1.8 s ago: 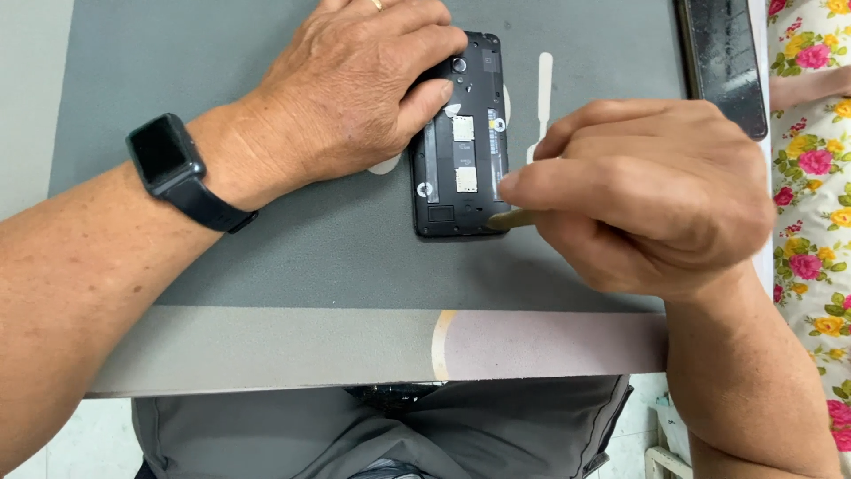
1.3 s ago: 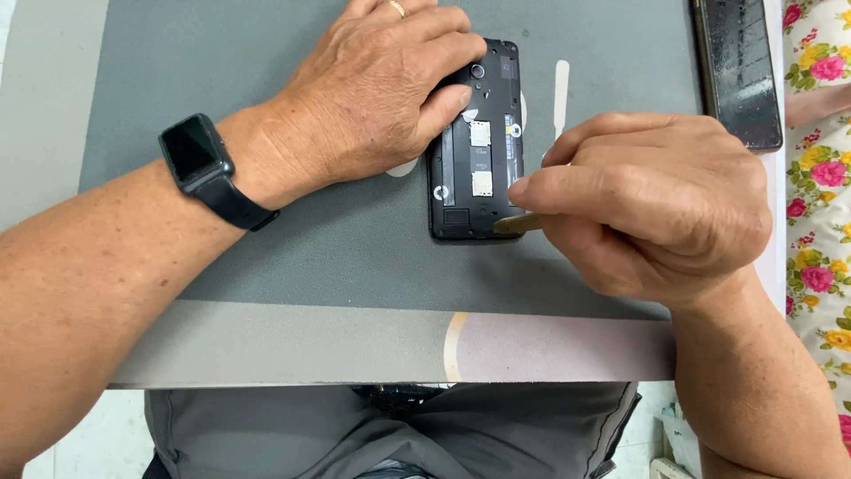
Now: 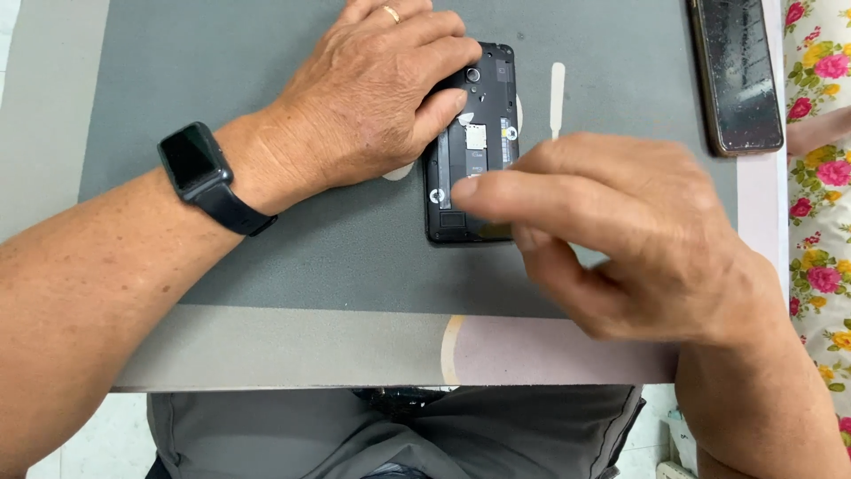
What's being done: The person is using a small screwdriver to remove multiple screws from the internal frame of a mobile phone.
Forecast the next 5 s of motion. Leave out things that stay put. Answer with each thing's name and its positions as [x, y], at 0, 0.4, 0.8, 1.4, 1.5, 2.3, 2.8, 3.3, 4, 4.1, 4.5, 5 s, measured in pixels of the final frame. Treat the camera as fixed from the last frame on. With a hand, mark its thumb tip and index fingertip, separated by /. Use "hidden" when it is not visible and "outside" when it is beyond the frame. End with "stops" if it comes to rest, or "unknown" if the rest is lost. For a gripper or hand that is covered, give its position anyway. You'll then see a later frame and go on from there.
small gold screwdriver: [509, 230] [510, 210] [503, 229] [504, 244] [498, 258] [477, 263] [485, 273] [479, 281] [515, 244] [501, 263] [502, 263] [495, 283]
left hand: [462, 92]/[463, 65] [458, 85]/[462, 64] [451, 84]/[462, 61] [455, 113]/[463, 99] [459, 108]/[463, 101] [462, 71]/[448, 92] [475, 73]/[449, 88] [482, 81]/[442, 84] [476, 88]/[440, 82] [476, 86]/[439, 84] [476, 86]/[438, 81] [468, 88]/[434, 78]
right hand: [539, 200]/[467, 203] [517, 184]/[487, 148] [517, 203]/[462, 149] [523, 191]/[468, 156] [532, 218]/[454, 162] [498, 243]/[429, 212] [478, 244]/[454, 221] [500, 260]/[434, 217] [480, 201]/[475, 187] [493, 214]/[462, 196] [491, 240]/[463, 200] [511, 264]/[465, 231]

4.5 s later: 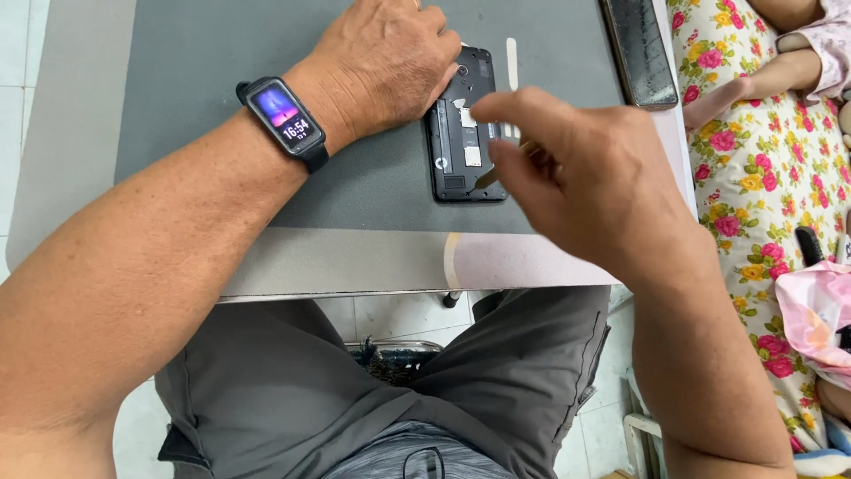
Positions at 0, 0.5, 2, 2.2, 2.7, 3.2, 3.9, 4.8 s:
small gold screwdriver: [508, 164] [506, 174] [520, 161] [520, 160] [514, 166] [523, 164] [513, 168] [526, 157]
left hand: [456, 64]/[424, 61] [449, 66]/[421, 59] [451, 67]/[423, 66] [449, 67]/[421, 66] [449, 63]/[422, 67] [450, 66]/[425, 64] [472, 91]/[456, 61] [475, 80]/[468, 43]
right hand: [498, 150]/[479, 116] [517, 160]/[484, 135] [489, 140]/[491, 122] [497, 159]/[485, 114] [492, 161]/[475, 117] [500, 149]/[496, 119] [521, 153]/[479, 139] [519, 131]/[516, 135]

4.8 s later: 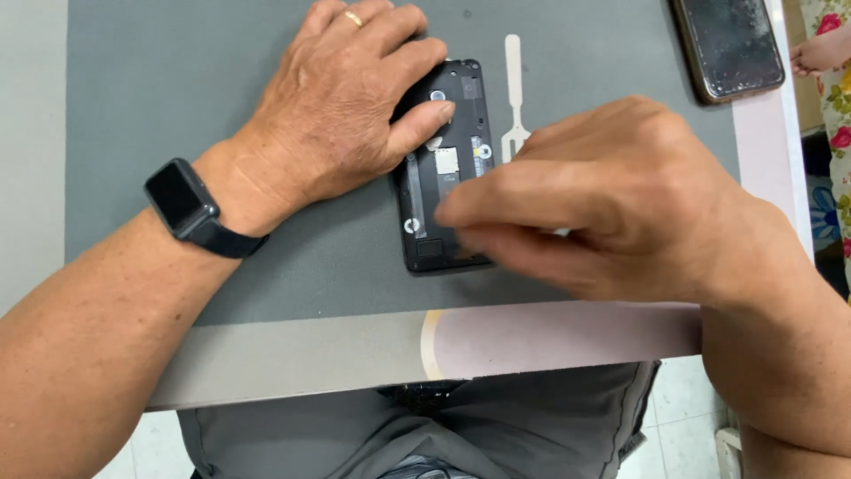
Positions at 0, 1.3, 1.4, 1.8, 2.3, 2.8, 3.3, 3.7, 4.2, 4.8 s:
small gold screwdriver: [472, 249] [489, 250] [487, 252] [517, 218] [489, 245] [489, 248] [505, 234] [491, 245] [536, 244] [522, 208]
left hand: [447, 105]/[435, 57] [448, 103]/[436, 54] [448, 102]/[434, 55] [446, 99]/[429, 60] [445, 99]/[425, 63] [446, 100]/[428, 63] [444, 100]/[430, 63] [443, 101]/[430, 67] [438, 85]/[410, 76] [393, 330]/[376, 268]
right hand: [464, 210]/[454, 222] [491, 191]/[467, 220] [490, 181]/[463, 212] [467, 207]/[458, 199] [476, 195]/[452, 203] [506, 221]/[436, 237] [494, 220]/[450, 217] [495, 209]/[453, 206] [499, 204]/[495, 173] [509, 184]/[497, 136]

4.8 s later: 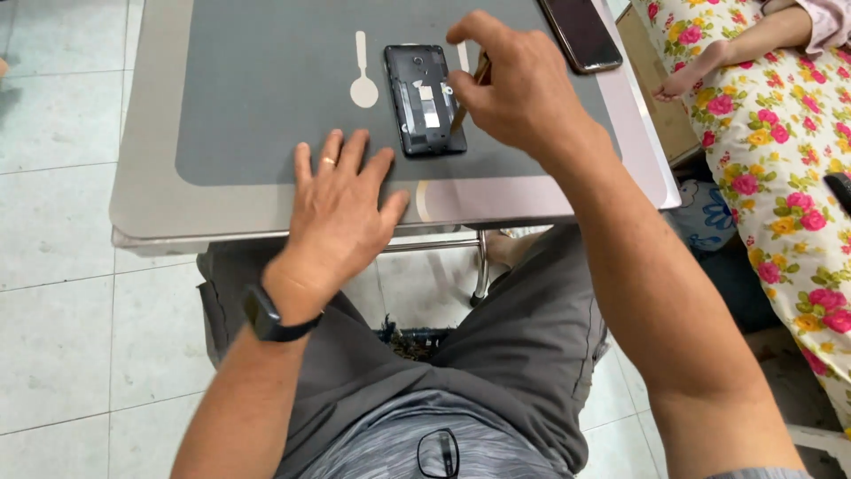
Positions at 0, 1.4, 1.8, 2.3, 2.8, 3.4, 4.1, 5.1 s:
small gold screwdriver: [472, 89] [474, 114] [485, 107] [456, 118] [442, 120] [407, 113] [425, 109] [413, 113]
left hand: [400, 190]/[387, 155] [420, 52]/[405, 47] [422, 57]/[403, 53] [424, 59]/[402, 62] [424, 58]/[401, 62] [425, 58]/[403, 68] stops
right hand: [463, 74]/[455, 44] [477, 103]/[461, 77] [469, 100]/[466, 84] [447, 101]/[445, 92] [434, 107]/[426, 101] [413, 115]/[381, 104] [410, 106]/[400, 96] [409, 112]/[390, 92]

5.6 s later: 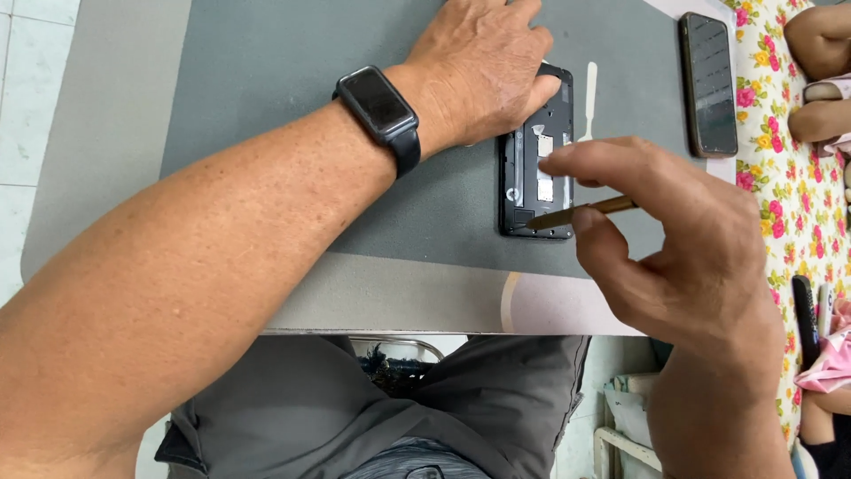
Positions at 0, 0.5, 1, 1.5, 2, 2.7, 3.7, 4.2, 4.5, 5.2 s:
small gold screwdriver: [593, 210] [573, 228] [571, 225] [584, 221] [568, 222] [578, 226] [589, 218] [590, 216] [568, 230] [575, 217]
left hand: [553, 75]/[518, 66] [555, 76]/[517, 70] [556, 76]/[516, 70] [554, 78]/[518, 69] [558, 78]/[521, 64] [556, 76]/[517, 64] [556, 78]/[518, 65] [558, 78]/[518, 67] [558, 76]/[518, 68] [531, 41]/[494, 66]
right hand: [594, 200]/[560, 160] [576, 220]/[548, 204] [571, 201]/[569, 187] [556, 208]/[550, 188] [557, 227]/[545, 199] [575, 223]/[543, 206] [571, 199]/[566, 188] [563, 207]/[557, 177] [588, 225]/[564, 213] [579, 200]/[568, 182]

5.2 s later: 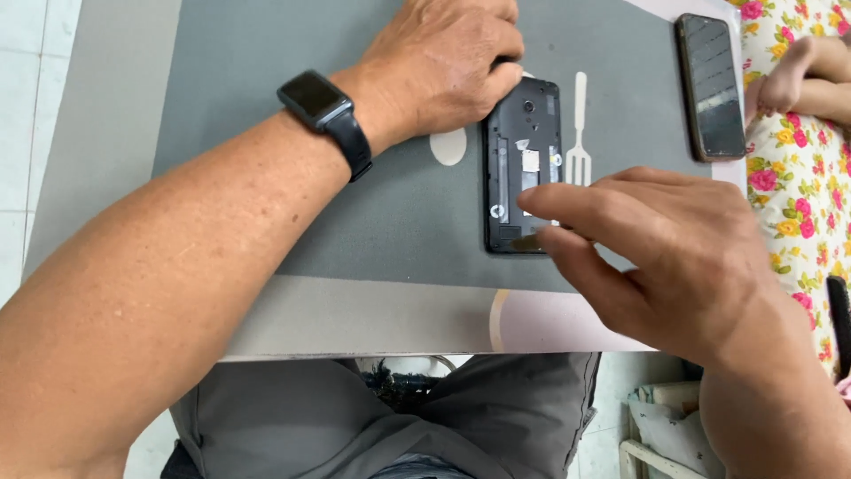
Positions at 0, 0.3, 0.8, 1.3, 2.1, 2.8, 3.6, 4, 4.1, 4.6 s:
small gold screwdriver: [543, 239] [552, 233] hidden hidden [632, 228] [670, 58] [663, 46] [640, 30] [627, 45] [652, 48]
left hand: [507, 59]/[473, 85] [509, 47]/[483, 85] [523, 58]/[501, 80] [525, 62]/[513, 74] [519, 67]/[517, 65] [525, 85]/[522, 78] stops
right hand: [546, 222]/[532, 204] [555, 222]/[535, 195] [587, 223]/[538, 215] [593, 206]/[552, 206] [614, 230]/[562, 232] [676, 28]/outside [659, 58]/outside [642, 30]/outside [630, 8]/outside [637, 20]/outside

